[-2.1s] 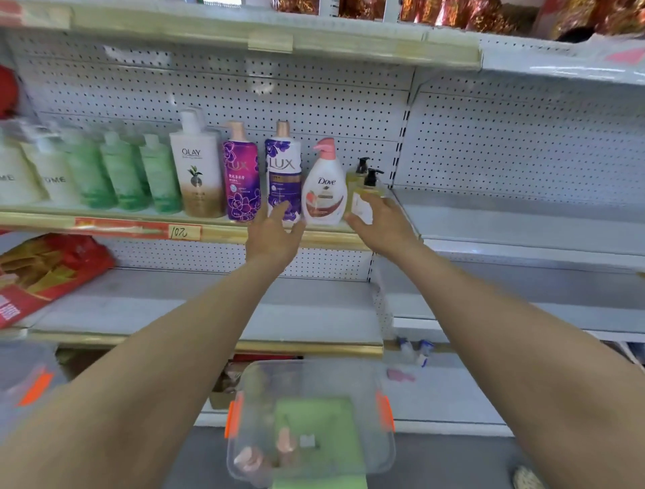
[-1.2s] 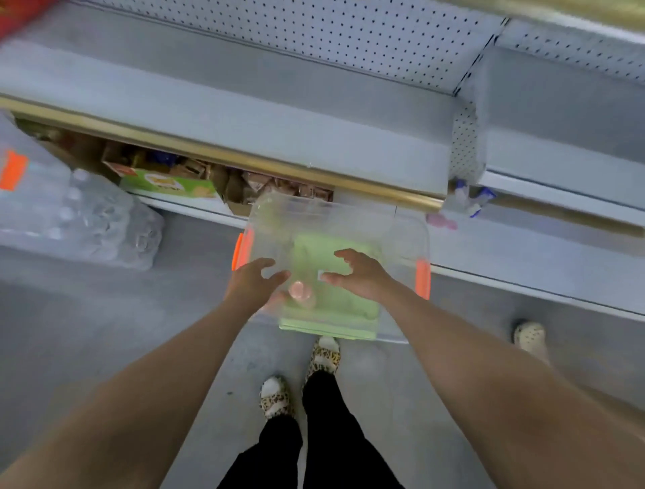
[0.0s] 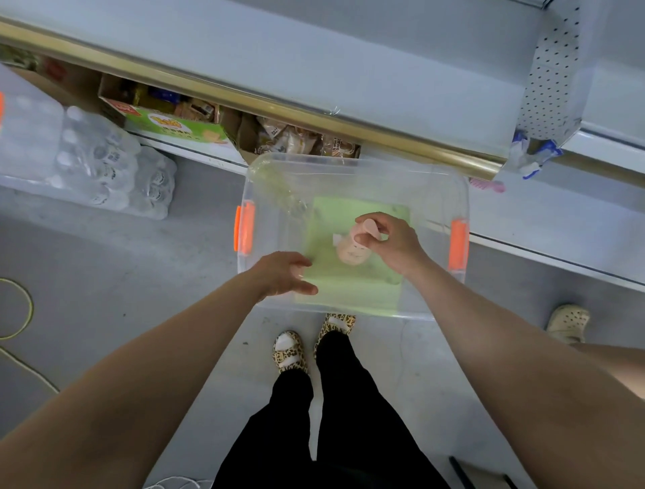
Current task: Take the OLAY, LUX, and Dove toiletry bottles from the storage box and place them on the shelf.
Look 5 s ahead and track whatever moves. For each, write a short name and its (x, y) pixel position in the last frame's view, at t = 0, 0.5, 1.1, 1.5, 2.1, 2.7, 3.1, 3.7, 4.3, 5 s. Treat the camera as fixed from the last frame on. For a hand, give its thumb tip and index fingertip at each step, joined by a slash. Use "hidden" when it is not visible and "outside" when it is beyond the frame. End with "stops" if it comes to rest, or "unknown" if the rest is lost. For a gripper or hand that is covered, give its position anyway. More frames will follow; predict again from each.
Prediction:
pink pump bottle: (356, 245) (363, 236) (378, 240) (430, 233) hidden hidden hidden hidden hidden hidden
pink pump bottle: (297, 272) (316, 242) (334, 249) (350, 260) hidden hidden hidden hidden hidden hidden
left hand: (316, 291)/(311, 264) (328, 261)/(322, 232) (331, 213)/(323, 222) (364, 197)/(374, 193) unknown
right hand: (357, 239)/(357, 224) (369, 227)/(378, 210) (382, 233)/(394, 213) (444, 210)/(453, 185) unknown

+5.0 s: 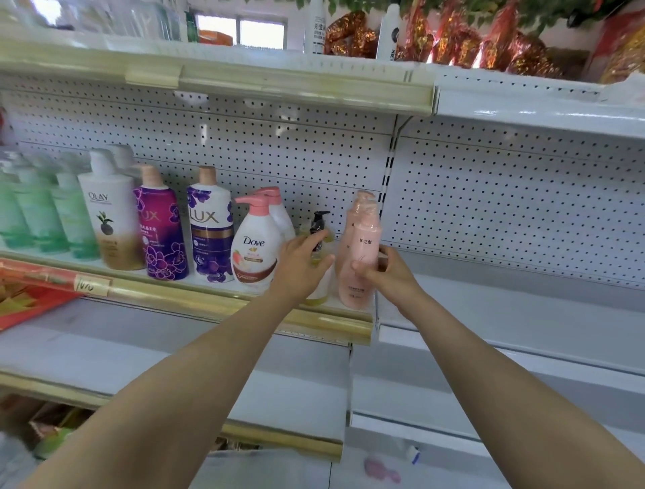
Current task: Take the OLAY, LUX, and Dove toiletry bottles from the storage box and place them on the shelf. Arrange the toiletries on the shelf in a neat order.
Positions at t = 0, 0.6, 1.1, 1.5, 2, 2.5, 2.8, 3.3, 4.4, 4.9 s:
pink pump bottle: (360, 260) (336, 260) (336, 260) hidden hidden hidden hidden hidden hidden hidden
left hand: (331, 256)/(327, 234) (76, 248)/(58, 198) outside outside outside outside outside outside outside outside
right hand: (353, 264)/(371, 248) (115, 249)/(156, 200) outside outside outside outside outside outside outside outside

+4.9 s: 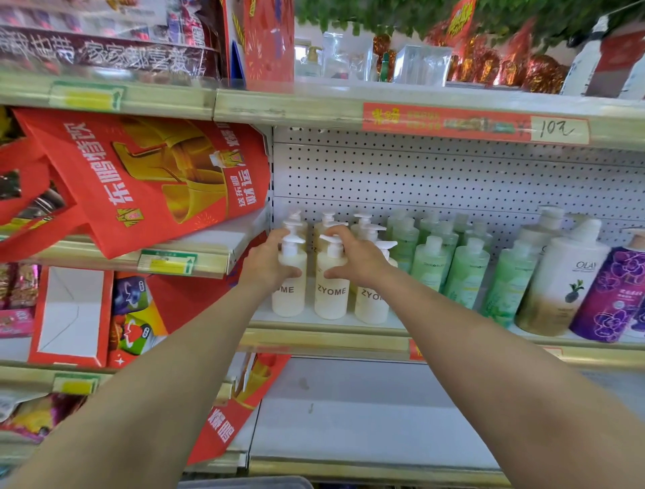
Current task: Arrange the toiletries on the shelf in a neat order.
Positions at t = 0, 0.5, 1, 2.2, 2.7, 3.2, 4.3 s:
cream ZYOME pump bottle: (332, 280) (332, 282) (332, 283) (330, 284) (333, 285) (335, 285) (345, 278)
cream ZYOME pump bottle: (372, 292) (372, 292) (372, 292) (376, 287) (374, 287) (375, 287) (391, 280)
left hand: (301, 274)/(287, 234) (307, 274)/(290, 238) (308, 275)/(290, 238) (310, 273)/(286, 233) (339, 294)/(345, 231) (341, 297)/(345, 235) (390, 281)/(390, 231)
right hand: (325, 273)/(329, 232) (329, 273)/(327, 235) (330, 273)/(327, 236) (340, 259)/(341, 225) (373, 289)/(363, 240) (374, 288)/(363, 239) (410, 249)/(418, 217)

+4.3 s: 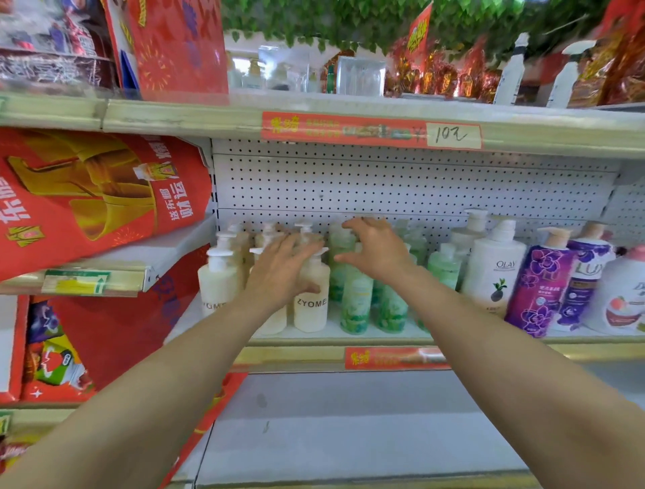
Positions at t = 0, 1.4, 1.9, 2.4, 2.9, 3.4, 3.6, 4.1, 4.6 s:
green bottle: (357, 295) (365, 290) (357, 292) (355, 292) (359, 309) (359, 309) (359, 309) (359, 311) (358, 285)
green bottle: (394, 302) (408, 289) (405, 289) stops
green bottle: (442, 272) (442, 272) (442, 272) (442, 272) (444, 292) (434, 291) (431, 291) stops
left hand: (320, 290)/(318, 239) (381, 276)/(370, 235) (370, 279)/(364, 245) (375, 281)/(367, 238) (407, 280)/(401, 233) (403, 280)/(399, 235) (404, 279)/(399, 234) (406, 278)/(400, 233) (450, 270)/(442, 225)
right hand: (335, 256)/(345, 224) (397, 278)/(383, 246) (394, 275)/(380, 244) (390, 277)/(379, 236) (434, 287)/(421, 250) (424, 283)/(410, 253) (422, 284)/(409, 255) (422, 284)/(406, 245) (471, 224)/(499, 188)

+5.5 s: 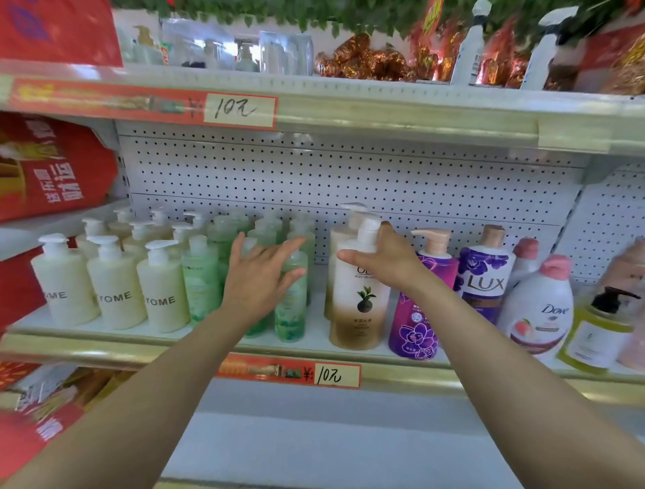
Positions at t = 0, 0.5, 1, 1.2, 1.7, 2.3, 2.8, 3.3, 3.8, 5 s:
white and gold OLAY bottle: (361, 289) (355, 287) (346, 286) (342, 285) (341, 284) (342, 285) (340, 286) (336, 287) (332, 287) (356, 286)
white and gold OLAY bottle: (338, 264) (338, 264) (338, 264) (338, 264) (328, 242) (328, 242) (322, 247) (321, 246) (324, 243) (337, 216)
left hand: (303, 266)/(299, 238) (300, 267)/(297, 238) (300, 266)/(297, 239) (300, 266)/(297, 240) (300, 266)/(296, 240) (302, 268)/(296, 240) (302, 267)/(296, 241) (302, 268)/(296, 240) (300, 268)/(296, 241) (367, 279)/(357, 237)
right hand: (339, 252)/(366, 235) (336, 248)/(355, 231) (329, 247)/(352, 232) (327, 247)/(347, 232) (323, 248)/(353, 219) (323, 243)/(353, 225) (320, 249)/(344, 227) (318, 251)/(342, 231) (318, 251)/(341, 230) (413, 277)/(419, 225)

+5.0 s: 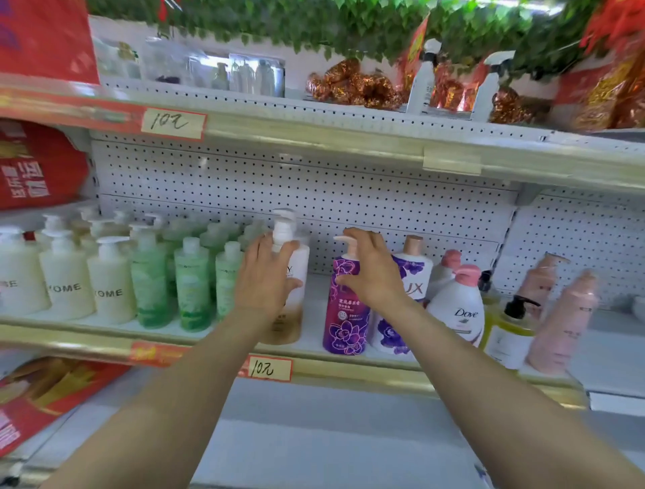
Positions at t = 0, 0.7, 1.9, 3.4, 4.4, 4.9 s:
magenta LUX bottle: (348, 299) (330, 295) (345, 293) stops
white and purple LUX bottle: (405, 295) (405, 295) (397, 297) stops
white Dove bottle with pink pump: (457, 311) (457, 311) (457, 311) (457, 311) (451, 320) (442, 317)
white Dove bottle with pink pump: (444, 272) (444, 272) (444, 272) (444, 272) (443, 281) (429, 282)
left hand: (300, 280)/(292, 241) (297, 280)/(294, 244) (351, 285)/(352, 239) (382, 280)/(382, 235) (399, 302)/(401, 255) (399, 303)/(401, 256)
right hand: (339, 279)/(346, 232) (322, 274)/(333, 230) (392, 281)/(395, 235) (423, 243)/(443, 207) (449, 276)/(449, 274) (440, 275)/(441, 274)

